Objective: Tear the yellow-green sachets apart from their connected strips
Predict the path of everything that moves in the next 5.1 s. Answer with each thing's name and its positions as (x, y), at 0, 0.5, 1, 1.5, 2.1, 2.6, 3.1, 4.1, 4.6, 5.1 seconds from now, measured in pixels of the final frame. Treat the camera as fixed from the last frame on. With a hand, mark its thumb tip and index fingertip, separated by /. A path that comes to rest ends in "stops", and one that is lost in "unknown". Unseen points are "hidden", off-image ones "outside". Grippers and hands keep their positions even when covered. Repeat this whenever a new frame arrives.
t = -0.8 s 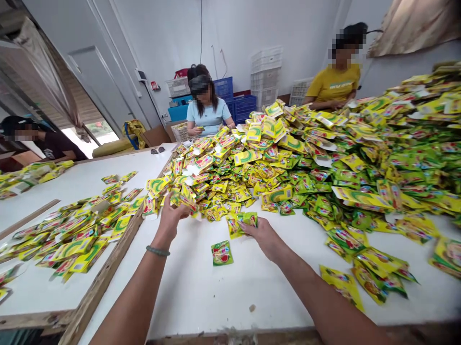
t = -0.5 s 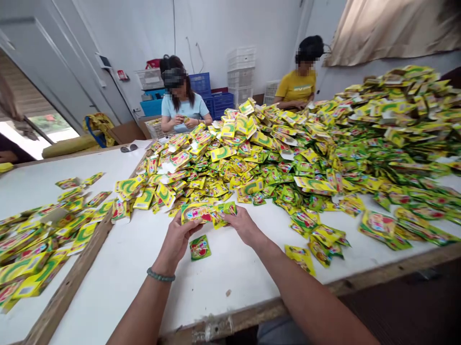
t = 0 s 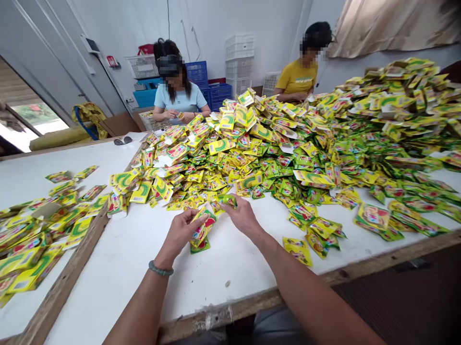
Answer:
small yellow printed carton: (203, 226) (207, 234) (203, 234) (202, 235) (203, 234) (145, 233) (48, 261) stops
yellow-green sachet bunch: (226, 202) (220, 211) (216, 213) (216, 217) hidden hidden hidden hidden hidden hidden
green sachet with red print: (200, 246) (200, 246) (200, 246) (200, 246) (200, 246) (200, 246) (191, 244) (199, 235) (195, 219) (196, 214)
yellow sachet: hidden hidden hidden hidden hidden (191, 204) (188, 201) (203, 224) (217, 221) (211, 214)
left hand: (208, 218)/(205, 217) (214, 225)/(211, 220) (210, 223)/(206, 217) (205, 222)/(206, 218) (206, 220)/(207, 217) (153, 221)/(150, 218) (197, 231)/(187, 229) (206, 227)/(205, 220) (181, 206)/(173, 203) (170, 197)/(164, 192)
right hand: (221, 202)/(223, 201) (216, 218)/(216, 212) (215, 212)/(216, 209) (215, 213)/(217, 213) (214, 214)/(211, 209) (214, 211)/(212, 205) (190, 215)/(179, 210) (202, 221)/(205, 219) (204, 214)/(205, 217) (205, 211)/(205, 213)

